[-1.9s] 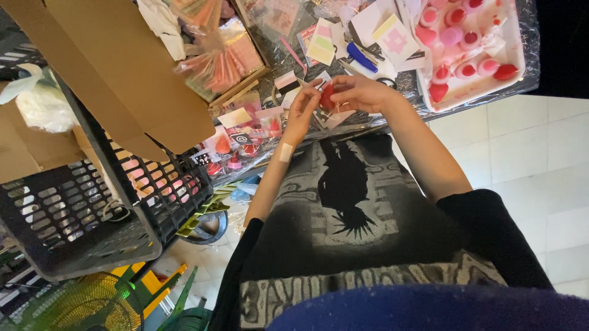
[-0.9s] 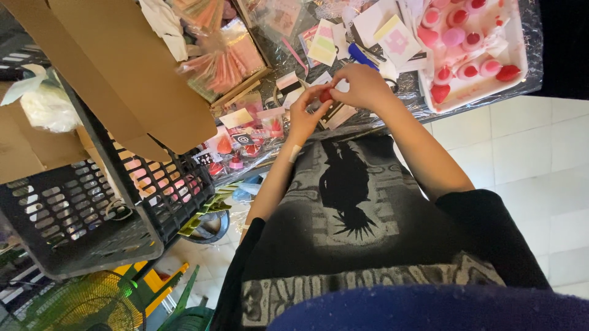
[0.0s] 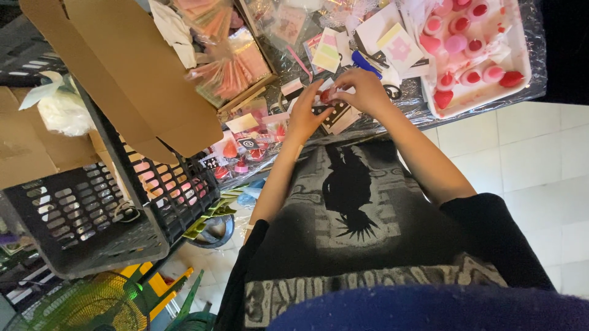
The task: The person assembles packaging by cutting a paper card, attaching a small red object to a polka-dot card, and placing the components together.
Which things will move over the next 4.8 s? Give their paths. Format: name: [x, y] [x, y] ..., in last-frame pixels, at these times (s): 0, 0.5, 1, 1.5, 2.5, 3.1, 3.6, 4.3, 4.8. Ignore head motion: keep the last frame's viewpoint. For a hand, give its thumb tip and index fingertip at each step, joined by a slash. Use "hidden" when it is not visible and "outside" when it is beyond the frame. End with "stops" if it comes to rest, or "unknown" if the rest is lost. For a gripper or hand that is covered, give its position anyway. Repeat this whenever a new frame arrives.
small red strawberry-shaped object: [326, 95] [326, 94] [325, 94] [323, 92] [324, 93] [324, 95] [332, 107] [338, 121] [341, 130]
small clear plastic bag: [325, 94] [327, 92] [326, 93] [321, 93] [327, 92] [326, 92] [332, 108] [339, 123] [340, 134]
left hand: [333, 107]/[323, 80] [327, 100]/[323, 83] [321, 103]/[321, 85] [317, 101]/[311, 74] [323, 101]/[317, 83] [328, 104]/[320, 86] [333, 114]/[334, 104] [341, 126]/[347, 124] [338, 126]/[348, 123]
right hand: [337, 94]/[335, 86] [332, 95]/[332, 87] [332, 96]/[331, 92] [332, 93]/[329, 87] [339, 85]/[337, 82] [336, 92]/[335, 83] [342, 110]/[336, 98] [351, 123]/[341, 115] [351, 127]/[343, 117]

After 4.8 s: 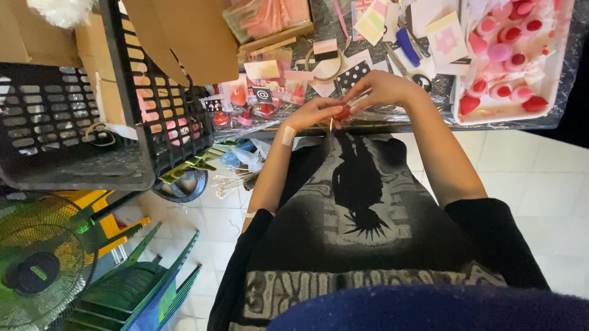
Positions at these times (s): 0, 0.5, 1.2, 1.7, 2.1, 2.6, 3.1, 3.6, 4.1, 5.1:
small red strawberry-shaped object: [341, 113] [340, 111] [342, 74] [334, 61] [335, 65] [332, 65] [341, 60] [338, 63] [336, 69] [345, 80]
small clear plastic bag: [339, 117] [337, 115] [346, 72] [337, 63] [339, 66] [333, 66] [341, 62] [338, 63] [336, 69] [347, 72]
left hand: [339, 108]/[348, 109] [342, 103]/[351, 105] [336, 78]/[337, 65] [339, 70]/[339, 58] [335, 70]/[337, 60] [334, 72]/[331, 59] [339, 72]/[335, 54] [335, 69]/[331, 51] [342, 77]/[339, 63] [337, 76]/[338, 65]
right hand: [353, 113]/[346, 101] [352, 108]/[347, 100] [353, 79]/[350, 65] [348, 73]/[346, 72] [354, 68]/[352, 67] [349, 73]/[342, 72] [356, 65]/[344, 68] [353, 71]/[346, 71] [353, 77]/[347, 72] [361, 64]/[366, 47]

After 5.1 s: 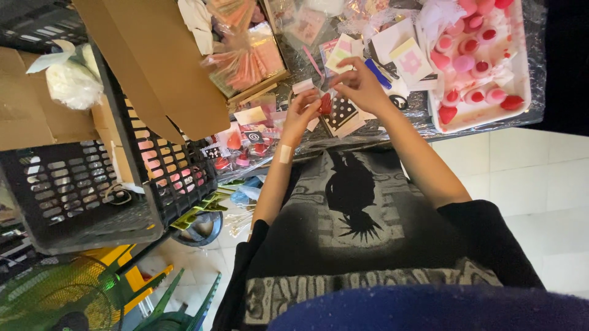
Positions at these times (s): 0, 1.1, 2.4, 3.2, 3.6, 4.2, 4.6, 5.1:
small red strawberry-shaped object: [325, 104] [326, 107] [318, 104] [320, 118] [320, 125] [330, 115] [333, 109] [332, 107]
small clear plastic bag: [325, 97] [325, 101] [320, 99] [320, 114] [320, 121] [330, 109] [330, 107] [330, 103]
left hand: [317, 102]/[317, 92] [315, 97]/[316, 99] [305, 99]/[307, 96] [310, 109]/[313, 107] [312, 115]/[313, 112] [322, 106]/[322, 104] [320, 103]/[319, 95] [316, 98]/[317, 98]
right hand: [335, 89]/[337, 73] [337, 91]/[338, 94] [341, 86]/[340, 82] [344, 112]/[344, 92] [345, 117]/[351, 93] [349, 82]/[339, 88] [337, 98]/[336, 92] [338, 89]/[334, 88]

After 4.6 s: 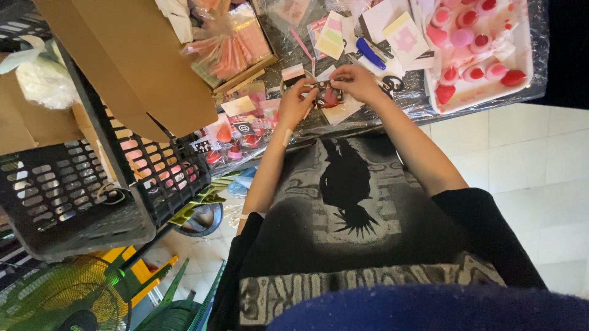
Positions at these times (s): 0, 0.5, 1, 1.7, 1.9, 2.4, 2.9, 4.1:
small red strawberry-shaped object: [329, 97] [329, 94] [326, 84] [321, 83] [318, 82] [282, 92] [272, 93] [309, 92]
small clear plastic bag: [327, 94] [326, 90] [323, 80] [319, 78] [316, 77] [281, 88] [268, 89] [308, 87]
black polka-dot card: [327, 94] [327, 92] [323, 80] [319, 77] [316, 75] [280, 87] [267, 87] [308, 85]
left hand: [317, 90]/[314, 82] [312, 85]/[313, 85] [307, 74]/[309, 71] [302, 70]/[305, 72] [300, 70]/[301, 70] [260, 81]/[263, 80] [248, 84]/[250, 83] [291, 75]/[294, 70]
right hand: [334, 84]/[332, 77] [334, 74]/[330, 73] [333, 62]/[336, 63] [332, 58]/[336, 59] [331, 58]/[337, 60] [314, 61]/[315, 64] [298, 78]/[299, 69] [312, 75]/[313, 67]

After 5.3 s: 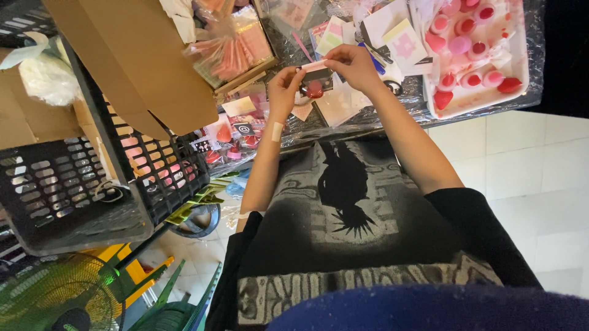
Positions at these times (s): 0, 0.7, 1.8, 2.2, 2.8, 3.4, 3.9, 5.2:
small red strawberry-shaped object: [315, 89] [313, 90] [326, 99] [327, 97] [326, 97] [327, 76] [329, 84] [341, 84]
small clear plastic bag: [316, 85] [314, 85] [326, 95] [327, 92] [325, 92] [329, 79] [331, 92] [336, 90]
black polka-dot card: [317, 82] [315, 82] [327, 92] [318, 65] stops
small pink and black folded card: [314, 67] [337, 49] hidden hidden hidden hidden [377, 73] [377, 73]
left hand: [303, 73]/[303, 71] [299, 75]/[302, 74] [314, 89]/[311, 84] [316, 85]/[311, 83] [311, 87]/[310, 81] [318, 88]/[317, 83] [322, 107]/[324, 103] [323, 109]/[326, 103]
right hand: [327, 63]/[327, 60] [355, 46]/[354, 42] [337, 81]/[338, 76] [338, 78]/[340, 74] [333, 76]/[333, 74] [343, 76]/[345, 74] [348, 103]/[347, 98] [347, 110]/[341, 101]

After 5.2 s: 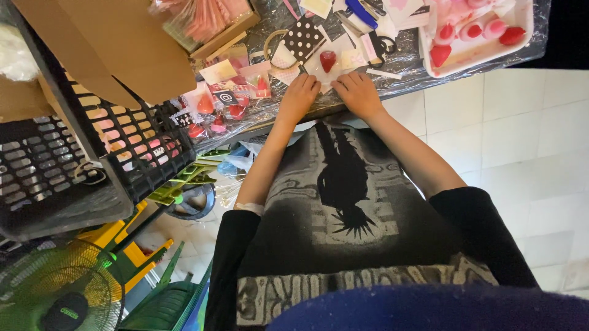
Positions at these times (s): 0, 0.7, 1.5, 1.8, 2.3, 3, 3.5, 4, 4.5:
small red strawberry-shaped object: [328, 61] [328, 61] [328, 61] [328, 61] [328, 61] [314, 68] [308, 56] stops
small clear plastic bag: [327, 69] [329, 71] [332, 71] [332, 72] [332, 72] [311, 61] [305, 51] [311, 51] [309, 54]
left hand: [313, 91]/[316, 85] [318, 81]/[315, 80] [323, 81]/[311, 74] [316, 87]/[322, 78] [318, 89]/[322, 81] [296, 58]/[294, 55] [290, 52]/[286, 52] [291, 44]/[290, 42] [292, 47]/[289, 44]
right hand: [340, 93]/[333, 83] [335, 81]/[338, 82] [338, 86]/[350, 85] [337, 88]/[336, 85] [339, 89]/[339, 84] [318, 43]/[320, 31] [306, 32]/[302, 21] [315, 31]/[314, 17] [317, 34]/[319, 30]

